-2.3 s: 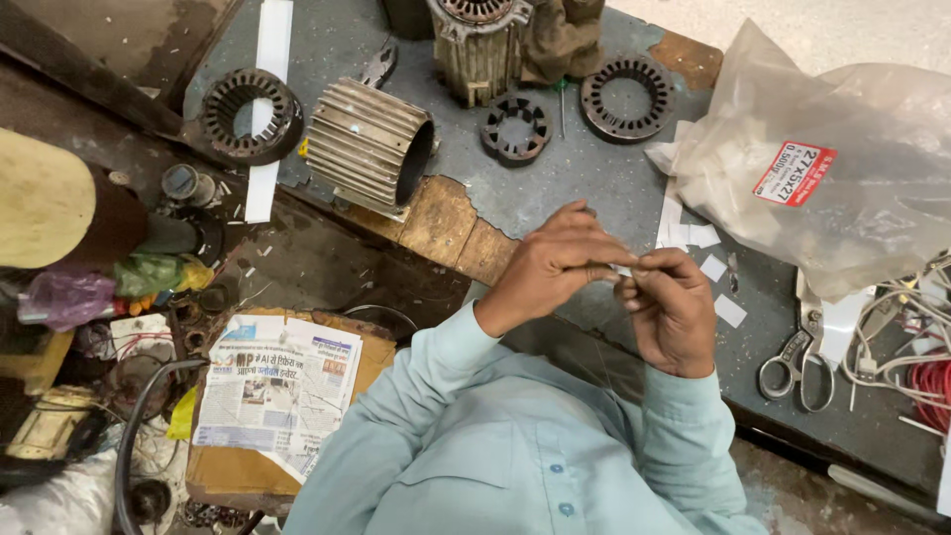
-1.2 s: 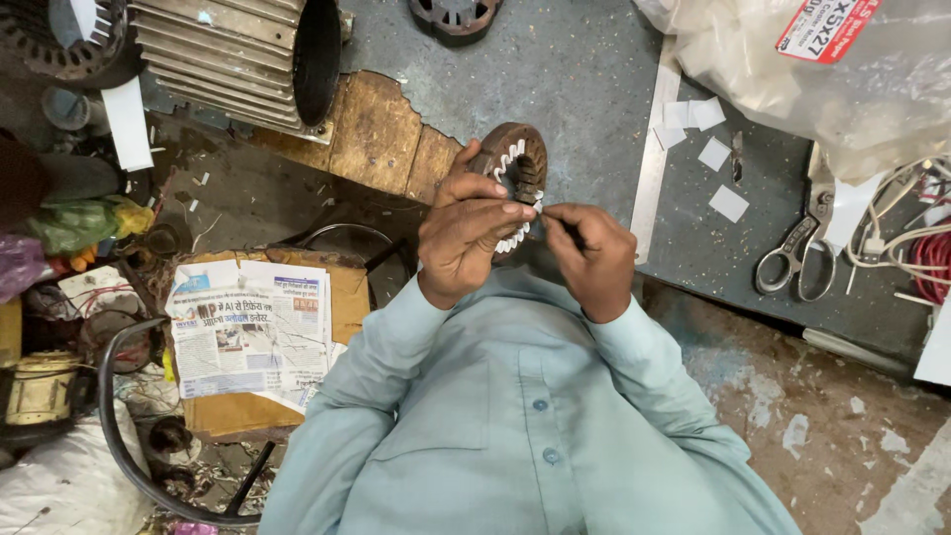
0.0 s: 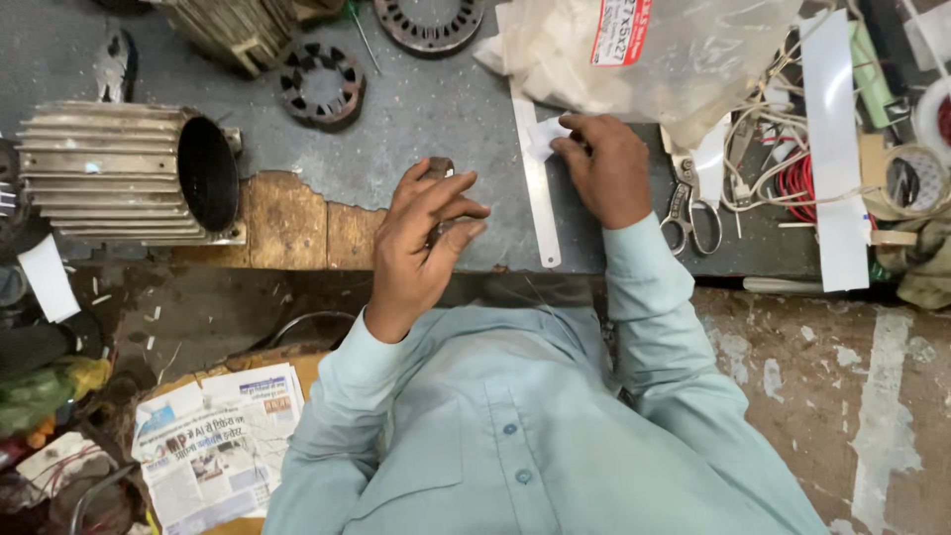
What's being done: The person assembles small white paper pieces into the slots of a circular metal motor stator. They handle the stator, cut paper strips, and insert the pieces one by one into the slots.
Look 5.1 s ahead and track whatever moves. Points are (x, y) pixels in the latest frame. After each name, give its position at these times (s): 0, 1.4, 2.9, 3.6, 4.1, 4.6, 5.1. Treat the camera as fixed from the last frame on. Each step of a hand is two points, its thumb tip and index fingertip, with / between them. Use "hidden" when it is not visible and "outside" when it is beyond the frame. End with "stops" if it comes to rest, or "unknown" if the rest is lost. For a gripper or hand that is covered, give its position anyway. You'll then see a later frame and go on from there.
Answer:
small metal stator with paper-lined slots: (437, 193) (431, 168) (423, 219) hidden hidden (427, 208) (425, 210)
small white paper piece: (554, 131) (492, 209) (449, 247) hidden hidden hidden hidden
small white paper piece: (538, 150) (538, 150) (538, 150) (512, 185) (508, 198) (462, 201) (452, 222)
left hand: (480, 223)/(471, 175) (490, 206)/(487, 189) (450, 250)/(447, 232) (495, 203)/(480, 170) (504, 208)/(508, 178) (458, 197)/(451, 158) (452, 192)/(448, 146)
right hand: (556, 143)/(566, 121) (514, 209)/(505, 188) (471, 251)/(470, 244) (541, 190)/(539, 185) (536, 178)/(537, 168) (481, 206)/(478, 200) (465, 207)/(475, 198)

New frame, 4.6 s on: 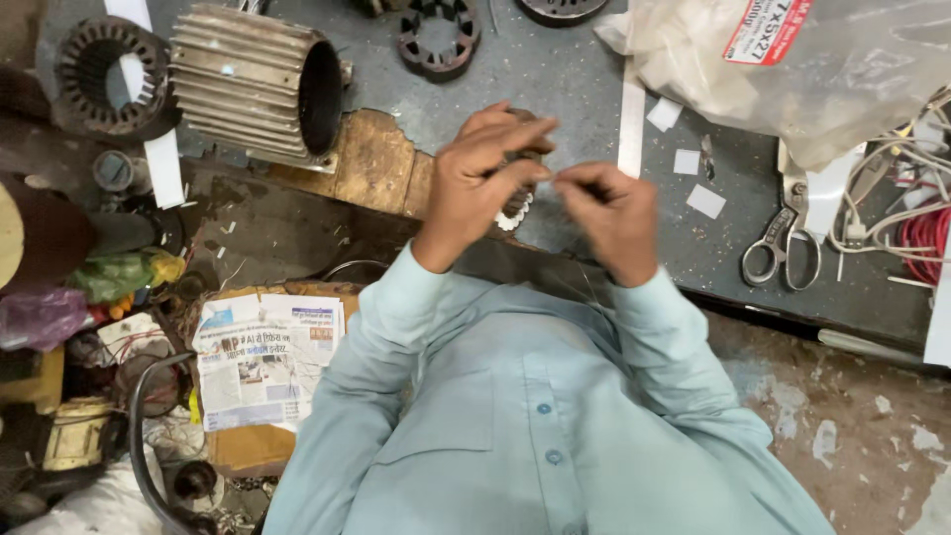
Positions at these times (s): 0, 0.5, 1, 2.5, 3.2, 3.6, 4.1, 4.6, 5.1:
small metal stator with paper-lined slots: (513, 175) (511, 177) (516, 177) hidden (515, 180) (514, 179) (518, 195) hidden hidden
small white paper piece: (547, 177) (530, 196) (530, 187) hidden hidden hidden hidden hidden hidden
small white paper piece: (687, 162) (687, 162) (687, 162) (595, 178) (540, 173) hidden hidden hidden hidden
small white paper piece: (664, 113) (664, 113) (664, 113) (664, 113) (664, 113) (664, 113) (664, 113) (658, 114) (659, 142)
left hand: (546, 171)/(550, 129) (541, 164)/(550, 117) (534, 163)/(550, 122) (583, 186)/(594, 162) (550, 141)/(555, 119) (556, 142)/(565, 123) (576, 141)/(583, 125) (534, 162)/(586, 121) (572, 142)/(596, 113)
right hand: (562, 188)/(560, 180) (544, 186)/(557, 179) (536, 198)/(538, 185) (615, 174)/(617, 163) (548, 183)/(549, 173) (549, 176)/(560, 165) (524, 236)/(530, 186) (647, 140)/(646, 109) (656, 162)/(676, 140)

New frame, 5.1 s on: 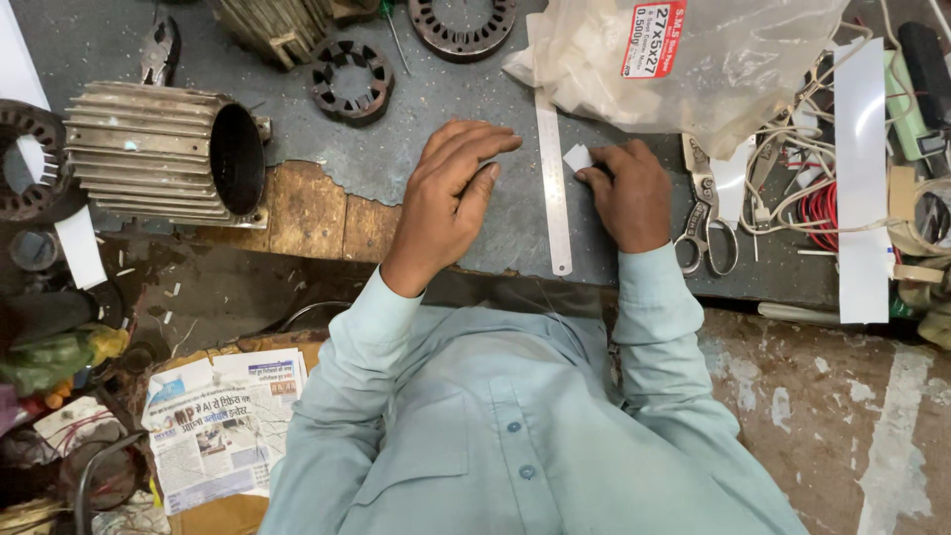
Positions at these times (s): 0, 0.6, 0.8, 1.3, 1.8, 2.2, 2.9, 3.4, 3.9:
small metal stator with paper-lined slots: hidden hidden hidden (461, 140) (448, 176) (443, 188) (442, 189) (437, 189) (449, 181)
small white paper piece: (578, 158) (523, 181) (525, 178) (514, 184) (472, 193) (456, 230) (457, 230) (457, 228) hidden
left hand: (495, 169)/(512, 141) (516, 176)/(518, 140) (516, 178)/(514, 146) (512, 192)/(513, 165) (482, 192)/(481, 172) (470, 214)/(468, 198) (468, 213)/(470, 198) (464, 220)/(462, 202) (483, 215)/(483, 201)
right hand: (583, 173)/(597, 151) (515, 201)/(547, 172) (534, 183)/(538, 168) (543, 172)/(543, 161) (502, 201)/(499, 193) (479, 237)/(475, 227) (480, 236)/(471, 230) (480, 235)/(478, 228) (579, 169)/(587, 151)

